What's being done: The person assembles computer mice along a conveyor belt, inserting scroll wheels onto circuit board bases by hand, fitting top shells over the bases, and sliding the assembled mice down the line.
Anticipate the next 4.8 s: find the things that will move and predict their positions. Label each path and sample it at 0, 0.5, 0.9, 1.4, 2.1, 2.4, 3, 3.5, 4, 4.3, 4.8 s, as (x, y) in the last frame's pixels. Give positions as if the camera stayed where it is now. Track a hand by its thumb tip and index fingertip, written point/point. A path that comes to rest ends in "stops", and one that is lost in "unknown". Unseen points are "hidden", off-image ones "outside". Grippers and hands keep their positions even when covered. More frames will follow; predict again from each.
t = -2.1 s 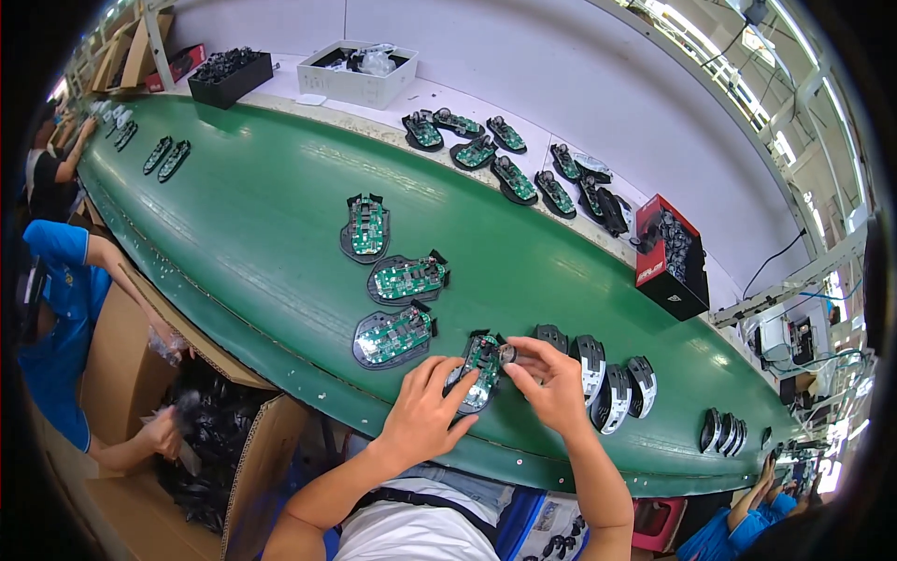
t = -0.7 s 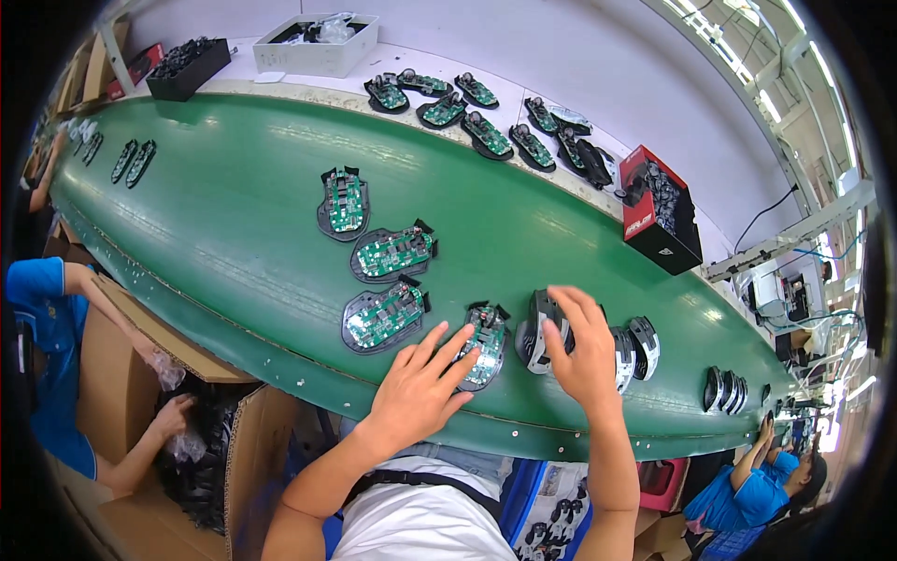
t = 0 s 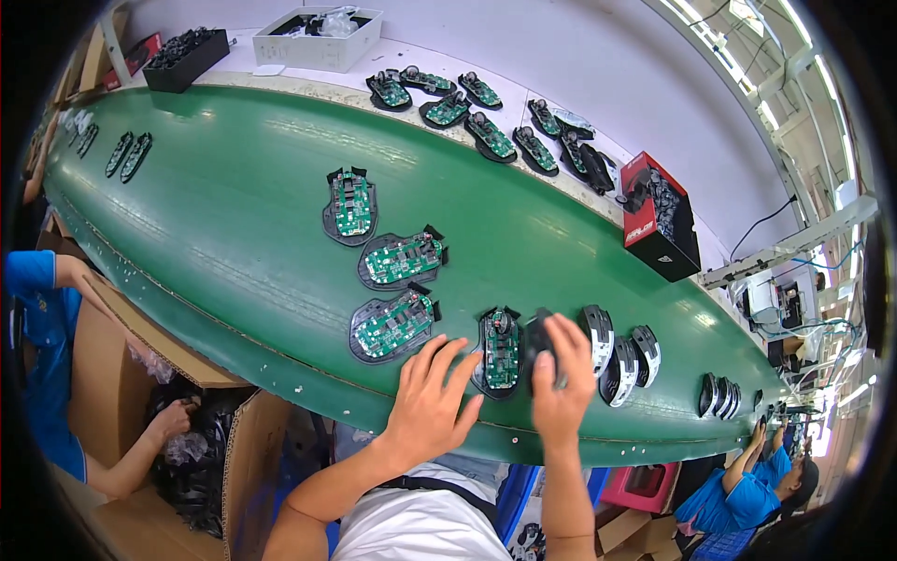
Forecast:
black and silver mouse shell: (541, 351) (510, 349) (524, 358) (540, 358) (566, 387) (563, 409) (552, 406) (489, 385) (510, 400) (546, 404) (686, 409)
left hand: (473, 398)/(475, 354) (477, 552)/(499, 539) (536, 531)/(530, 534) (530, 470)/(546, 442) (540, 440)/(524, 364) (565, 451)/(560, 377) (522, 439)/(514, 388) (441, 347)/(494, 372) (440, 354)/(487, 374) (492, 389)/(508, 383) (496, 430)/(507, 413)
right hand: (545, 354)/(550, 319) (505, 358)/(508, 319) (541, 345)/(548, 311) (555, 339)/(554, 307) (547, 404)/(594, 343) (606, 393)/(564, 361) (583, 404)/(571, 368) (470, 431)/(501, 389) (498, 437)/(525, 391) (529, 423)/(544, 384) (696, 387)/(696, 377)

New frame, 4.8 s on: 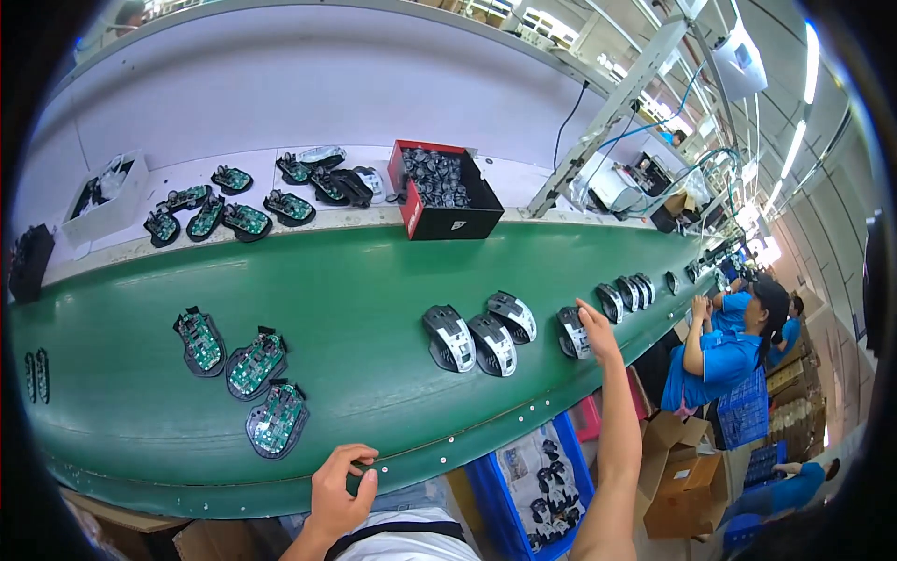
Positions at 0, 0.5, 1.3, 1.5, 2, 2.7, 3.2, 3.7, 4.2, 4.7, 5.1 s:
mouse base with circuit board: (278, 419) (279, 415) (318, 427) (318, 429) (318, 431) (329, 434) (309, 432) stops
handful of scroll wheels: hidden hidden hidden hidden hidden hidden (352, 467) (352, 497) (316, 495) (334, 495) (337, 493)
scroll wheel: hidden hidden hidden hidden hidden hidden hidden (391, 459) (400, 429) (362, 469) (362, 464)
left hand: (365, 474)/(362, 456) (310, 465)/(298, 436) (324, 452)/(307, 427) unknown
right hand: (572, 307)/(568, 298) (469, 343)/(482, 314) (394, 198)/(409, 189) (410, 177)/(415, 177) (389, 167)/(391, 166) (373, 195)/(376, 196) (349, 485)/(349, 477) (369, 479)/(406, 491) (380, 445)/(415, 460) (358, 506)/(370, 496) (365, 501)/(377, 488)

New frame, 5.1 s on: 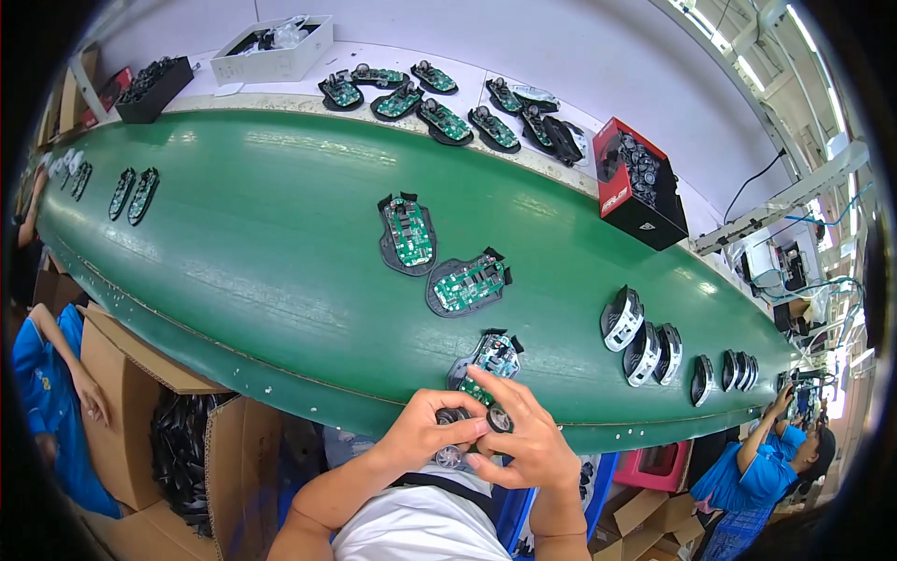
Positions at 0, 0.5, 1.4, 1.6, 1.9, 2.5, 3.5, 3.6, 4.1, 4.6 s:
mouse base with circuit board: (486, 366) (486, 366) (499, 372) (506, 364) (506, 364) (512, 359) stops
mouse base with circuit board: (468, 283) (468, 283) (468, 283) (468, 283) (468, 283) (468, 283) (499, 292) stops
handful of scroll wheels: (450, 433) (454, 423) (436, 418) (433, 412) (464, 401) (455, 391) (444, 411) (445, 412) stops
scroll wheel: (499, 418) (526, 379) (523, 348) (515, 335) (517, 333) stops
scroll wheel: hidden hidden hidden hidden hidden (466, 411) (539, 276) (536, 274) (523, 265) (526, 267)
left hand: (482, 421)/(487, 421) (488, 420)/(490, 407) (467, 406)/(465, 402) (464, 396)/(463, 394) (487, 395)/(490, 367) (475, 357)/(477, 367) (473, 402)/(467, 404) (473, 403)/(469, 405) (474, 407)/(468, 409) (476, 410)/(470, 411)
right hand: (474, 453)/(494, 446) (517, 396)/(534, 372) (524, 353)/(530, 329) (536, 366)/(544, 345) (526, 354)/(535, 326) (461, 428)/(468, 399) (533, 286)/(538, 266) (538, 286)/(546, 266) (537, 280)/(530, 255) (532, 279)/(540, 262)

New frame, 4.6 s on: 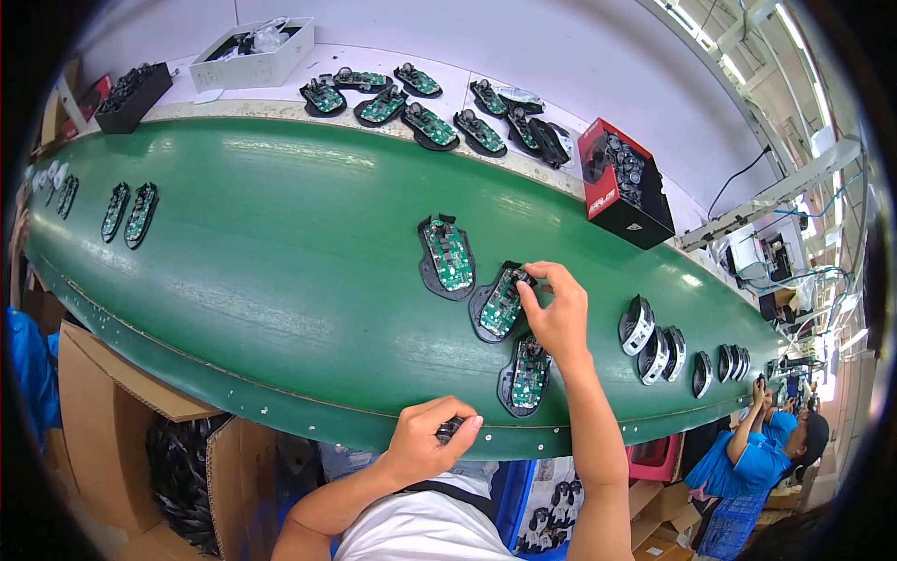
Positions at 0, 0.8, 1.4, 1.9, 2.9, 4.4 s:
mouse base with circuit board: (502, 303) (558, 322) stops
black and silver mouse shell: (674, 353) (674, 353) (674, 353) (674, 353) (674, 353) (602, 372)
scroll wheel: (521, 276) (568, 291) stops
scroll wheel: hidden hidden hidden (473, 236) (506, 249) (506, 249)
left hand: (477, 420)/(471, 422) (467, 416)/(467, 415) (430, 389)/(446, 374) (447, 400)/(456, 386) (461, 408)/(466, 394) (471, 415)/(474, 406)
right hand: (524, 286)/(531, 268) (548, 266)/(542, 258) (450, 432)/(432, 393) (479, 250)/(482, 224) (495, 238)/(485, 204) (569, 374)/(595, 347)

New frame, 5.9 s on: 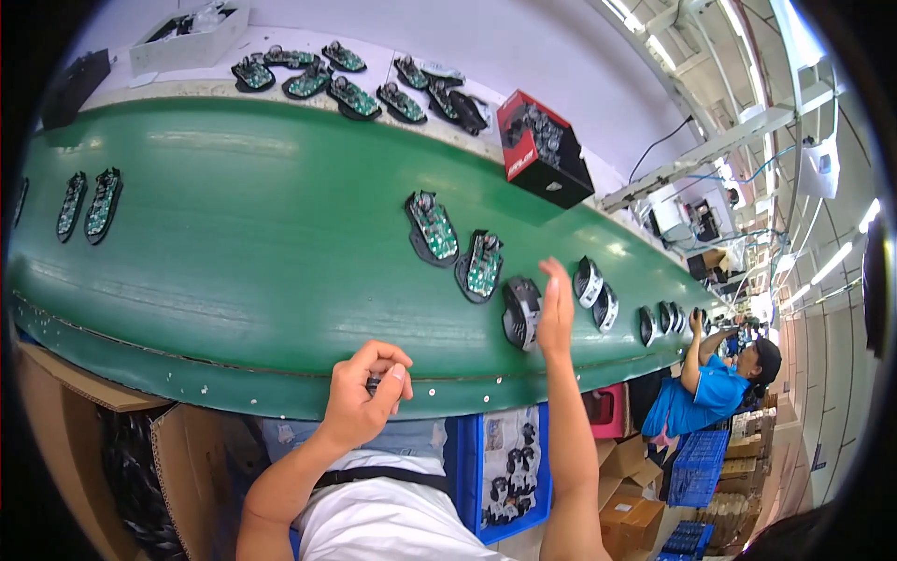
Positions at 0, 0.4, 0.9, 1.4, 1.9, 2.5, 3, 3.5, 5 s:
mouse base with circuit board: (481, 266) (481, 266) (481, 266) (481, 266) (481, 266) (463, 305) hidden hidden hidden
black and silver mouse shell: (587, 282) (583, 276) (569, 251) (494, 249) (507, 260) (480, 298) (482, 303) (483, 295) (514, 312)
black and silver mouse shell: (605, 307) (605, 307) (605, 307) (605, 307) (605, 307) (605, 307) (605, 307) (605, 307) (488, 220)
handful of scroll wheels: (376, 381) (365, 383) (367, 387) (372, 391) (377, 395) (375, 396) (379, 396) (379, 400) (378, 386)
left hand: (400, 366)/(405, 365) (390, 368)/(394, 365) (393, 373)/(397, 370) (399, 375)/(403, 373) (402, 379)/(406, 376) (401, 382)/(406, 377) (403, 386)/(407, 380) (406, 388)/(410, 386) (400, 378)/(406, 375)
right hand: (549, 280)/(540, 266) (567, 262)/(572, 249) (572, 243)/(573, 225) (489, 253)/(500, 226) (502, 255)/(513, 228) (480, 295)/(495, 263) (474, 307)/(493, 270) (477, 302)/(483, 268) (486, 226)/(489, 196)

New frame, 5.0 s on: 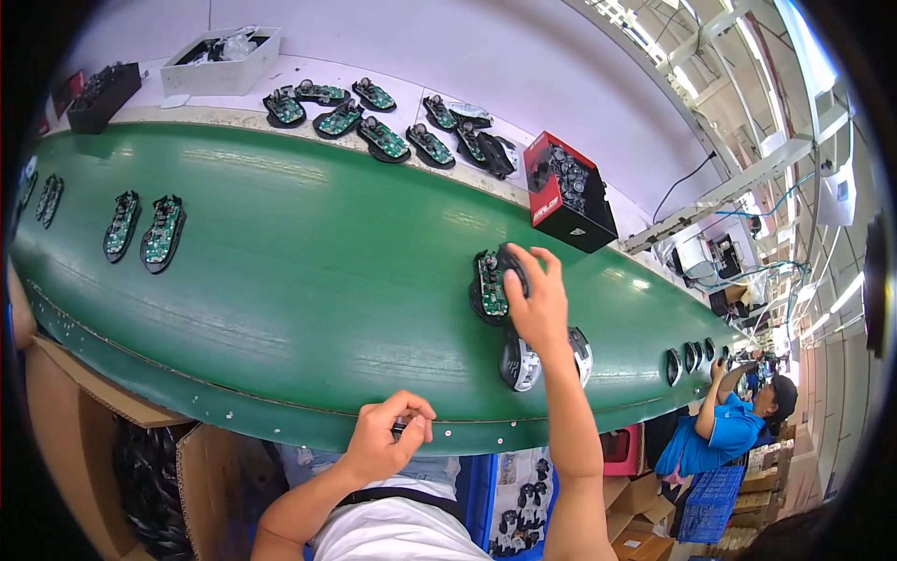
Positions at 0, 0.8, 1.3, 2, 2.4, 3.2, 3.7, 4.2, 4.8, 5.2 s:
black and silver mouse shell: (520, 360) (520, 360) (520, 360) (520, 360) (520, 360) (520, 360) (546, 352) (554, 362) stops
black and silver mouse shell: (514, 272) (497, 284) (505, 291) (487, 357) (491, 356) (513, 362) stops
black and silver mouse shell: (579, 356) (579, 356) (579, 356) (579, 356) (579, 356) (579, 356) (579, 356) (597, 358) stops
handful of scroll wheels: (401, 426) (415, 447) (411, 440) (402, 436) stops
left hand: (422, 420)/(428, 418) (433, 436)/(440, 432) (432, 429)/(438, 426) (425, 428)/(430, 425) stops
right hand: (512, 277)/(516, 248) (490, 288)/(499, 253) (487, 251)/(491, 230) (479, 364)/(481, 332) (485, 367)/(487, 333) (548, 354)/(556, 328) (540, 352)/(547, 330) (599, 363)/(607, 344) (590, 361)/(606, 344) (575, 366)/(598, 341)

